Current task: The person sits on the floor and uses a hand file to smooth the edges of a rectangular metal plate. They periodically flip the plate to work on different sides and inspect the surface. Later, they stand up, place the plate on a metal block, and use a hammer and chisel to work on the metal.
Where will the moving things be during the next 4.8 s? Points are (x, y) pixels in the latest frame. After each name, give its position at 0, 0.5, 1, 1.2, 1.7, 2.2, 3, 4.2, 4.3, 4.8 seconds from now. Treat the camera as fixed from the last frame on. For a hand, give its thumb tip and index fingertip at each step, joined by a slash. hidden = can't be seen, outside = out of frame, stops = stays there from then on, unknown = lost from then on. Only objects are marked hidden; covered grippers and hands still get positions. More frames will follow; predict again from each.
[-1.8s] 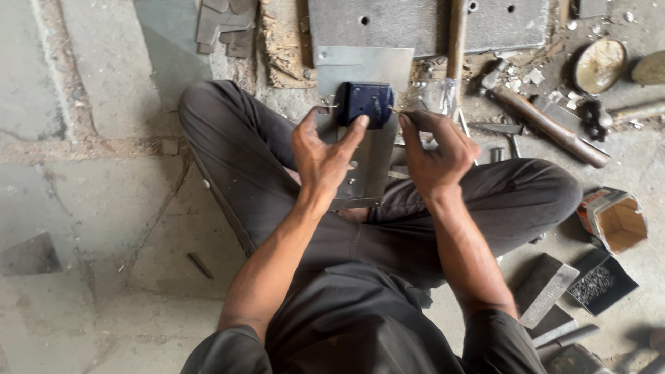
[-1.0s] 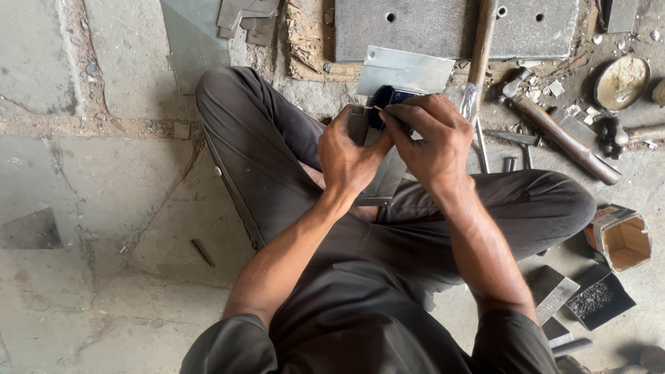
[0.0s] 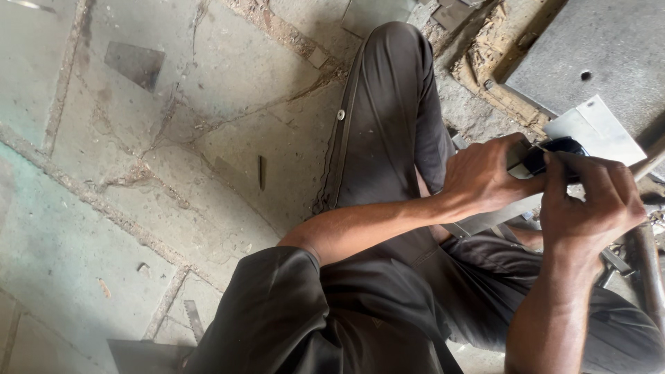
rectangular metal plate with holes: (540, 175) (557, 173) (595, 289) outside hidden hidden outside outside outside outside
dark blue lock case: (556, 156) (582, 156) (624, 277) outside hidden hidden hidden outside outside outside
left hand: (553, 181)/(522, 164) (571, 182)/(546, 145) outside outside unknown
right hand: (561, 170)/(566, 162) (613, 201)/(615, 195) (635, 225)/(633, 217) outside outside outside outside (411, 365)/(409, 355) (441, 371)/(439, 361) outside

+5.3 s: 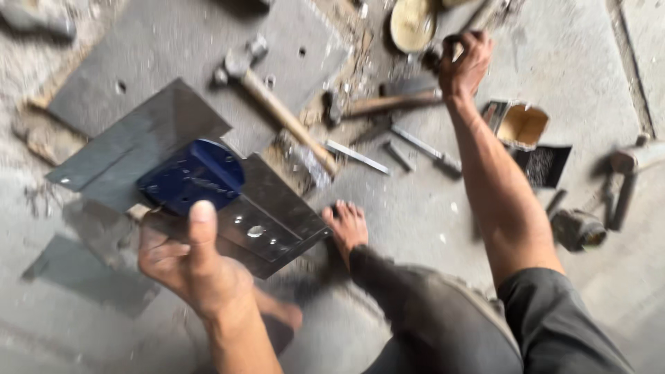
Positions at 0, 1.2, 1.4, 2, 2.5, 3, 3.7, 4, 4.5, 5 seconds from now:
rectangular metal plate with holes: (203, 189) (259, 237) (269, 229) (232, 213) (233, 191) stops
dark blue lock case: (193, 179) (215, 179) (151, 149) (282, 60) (309, 77) stops
long pointed steel punch: (357, 157) (357, 157) (357, 157) (357, 157) (357, 157) (357, 157) (349, 133) (345, 133) hidden hidden
small clear plastic bag: (306, 163) (306, 163) (306, 163) (306, 163) (306, 163) (441, 206) hidden hidden hidden hidden
thick dark metal ring: (441, 56) (336, 60) (336, 60) (336, 60) hidden hidden hidden hidden hidden hidden
left hand: (204, 207)/(197, 207) (194, 222)/(230, 216) (202, 227)/(228, 204) (189, 213)/(200, 215) (205, 193)/(193, 187) (288, 185)/(288, 178) (352, 158)/(354, 149) (346, 153)/(340, 153) (348, 155)/(341, 149) (337, 177)/(324, 166)
right hand: (447, 42)/(448, 45) (224, 214)/(188, 168) (157, 197)/(140, 138) (285, 82)/(280, 50) (360, 198)/(363, 185) (431, 215)/(433, 213) (421, 273)/(416, 263) (425, 275)/(421, 267) (420, 269)/(417, 261) (415, 256)/(412, 248)

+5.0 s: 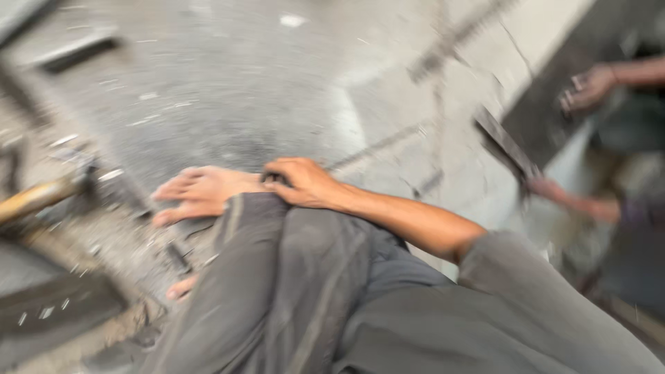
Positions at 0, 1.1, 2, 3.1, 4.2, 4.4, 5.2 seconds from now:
ball-peen hammer with light wooden handle: (36, 197) (36, 197) (60, 207) outside outside outside (130, 258)
long pointed steel punch: hidden (199, 253) (182, 263) stops
short steel chisel: hidden hidden (4, 295) (40, 247) (29, 296) (33, 290) (64, 320)
left hand: (98, 207)/(84, 206) (176, 290)/(169, 282) (4, 292)/(4, 287) (43, 250)/(38, 248) (23, 298)/(26, 294) (31, 290)/(35, 285) (49, 324)/(54, 315)
right hand: (271, 188)/(266, 179) (156, 147)/(142, 145) (121, 229)/(102, 213) (53, 273)/(50, 259) (48, 314)/(38, 280) outside (129, 214)/(115, 194)

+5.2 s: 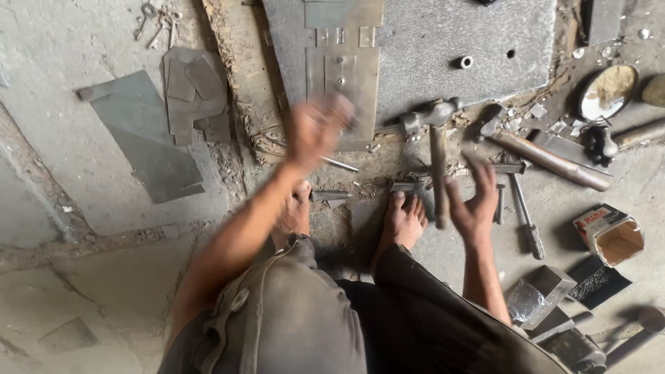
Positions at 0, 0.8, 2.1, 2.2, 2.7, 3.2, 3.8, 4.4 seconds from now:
rectangular metal plate with holes: (343, 64) (343, 64) (369, 52) (368, 54) (366, 57) (367, 61) (365, 54) (371, 64)
long pointed steel punch: (326, 159) (326, 159) (326, 159) (326, 159) (345, 163) (312, 48) (332, 34) (410, 42)
left hand: (336, 98)/(339, 97) (344, 112)/(280, 55) (308, 93)/(349, 79) (310, 93)/(350, 78) (334, 153)/(340, 142) (329, 86)/(338, 77) (349, 45)/(314, 10) (404, 51)/(411, 35)
right hand: (459, 176)/(474, 162) (491, 112)/(498, 99) (432, 71)/(439, 53) (431, 71)/(438, 53) (431, 75)/(435, 58) (431, 75)/(434, 61) (430, 75)/(433, 59) (438, 86)/(451, 64)

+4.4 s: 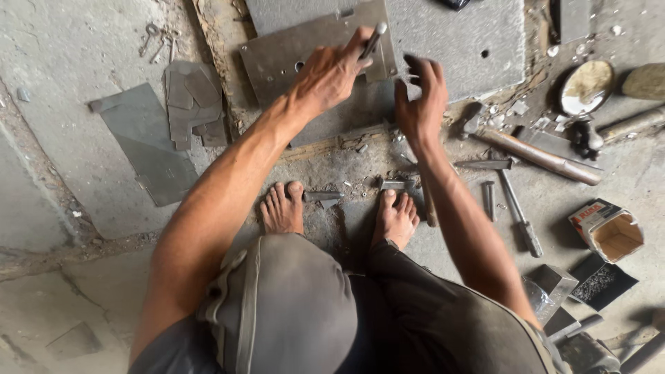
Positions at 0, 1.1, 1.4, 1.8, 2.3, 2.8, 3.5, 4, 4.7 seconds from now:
rectangular metal plate with holes: (317, 60) (300, 61) (300, 61) (300, 61) (300, 61) (300, 61) (300, 61) (312, 52) (325, 114)
ball-peen hammer with light wooden handle: (427, 197) outside (538, 79) (442, 98) (474, 78) (455, 104) (464, 119) stops
long pointed steel punch: (372, 44) (384, 49) (374, 58) (368, 51) (370, 54) (355, 32) (183, 60) (220, 55) (244, 101)
left hand: (365, 51)/(368, 35) (369, 57)/(378, 36) (367, 61)/(374, 50) (361, 56)/(375, 43) (360, 56)/(368, 43) (358, 47)/(358, 37) (204, 73)/(200, 64) (245, 78)/(239, 77) (258, 116)/(252, 116)
right hand: (401, 81)/(410, 60) (550, 174)/(554, 174) (517, 188)/(526, 158) (485, 186)/(501, 152) (498, 182)/(505, 153) (461, 174)/(475, 140) (395, 95)/(398, 78) (393, 60)/(400, 58) (382, 108)/(394, 127)

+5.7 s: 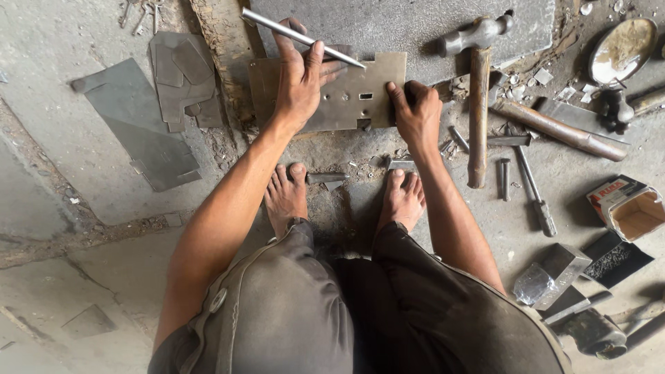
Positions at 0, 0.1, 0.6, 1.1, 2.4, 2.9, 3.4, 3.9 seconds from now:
rectangular metal plate with holes: (328, 92) (328, 91) (330, 93) (315, 88) stops
ball-peen hammer with light wooden handle: (479, 99) (479, 99) (479, 99) (474, 90) outside outside (448, 121) (484, 129)
long pointed steel punch: (303, 38) (304, 36) (358, 39) (366, 56) (376, 58) (379, 59) (366, 60) (365, 60)
left hand: (317, 47)/(277, 15) (317, 46)/(278, 13) (361, 53)/(359, 37) (364, 61)/(368, 49) (364, 55)/(382, 56) (362, 55)/(379, 54) (354, 51)/(372, 51) (343, 52)/(363, 58)
right hand: (391, 83)/(400, 106) (391, 82)/(400, 105) (391, 83)/(399, 107) (468, 121)/(491, 104) (539, 205)/(548, 182) (520, 208)/(524, 194) (473, 187)/(496, 137) (488, 204)/(519, 156)

